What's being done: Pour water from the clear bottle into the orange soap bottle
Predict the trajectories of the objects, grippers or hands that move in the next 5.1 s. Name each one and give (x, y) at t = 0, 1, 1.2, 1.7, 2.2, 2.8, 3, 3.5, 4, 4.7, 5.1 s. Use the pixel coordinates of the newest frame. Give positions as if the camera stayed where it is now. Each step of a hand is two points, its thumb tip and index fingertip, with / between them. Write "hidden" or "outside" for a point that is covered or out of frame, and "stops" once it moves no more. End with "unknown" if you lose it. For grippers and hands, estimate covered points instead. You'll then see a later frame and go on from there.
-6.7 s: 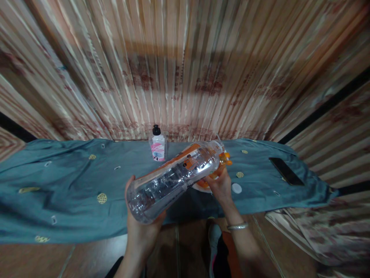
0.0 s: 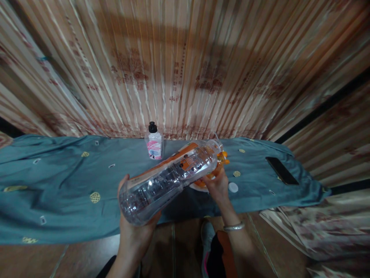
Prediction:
left hand: (147, 190)/(125, 176) (163, 198)/(133, 179) (170, 204)/(132, 178) (164, 200)/(137, 182) (161, 199)/(139, 180) (157, 200)/(129, 178) (157, 199)/(127, 177) (156, 201)/(128, 178) (160, 203)/(133, 179) stops

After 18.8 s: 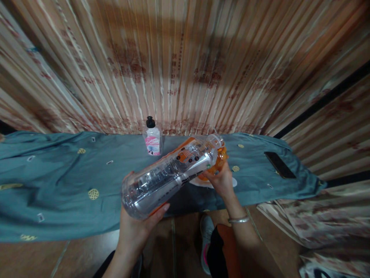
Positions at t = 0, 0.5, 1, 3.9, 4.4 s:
left hand: (165, 198)/(137, 178) (165, 198)/(137, 178) (164, 197)/(134, 175) (162, 196)/(134, 176) (157, 196)/(129, 175)

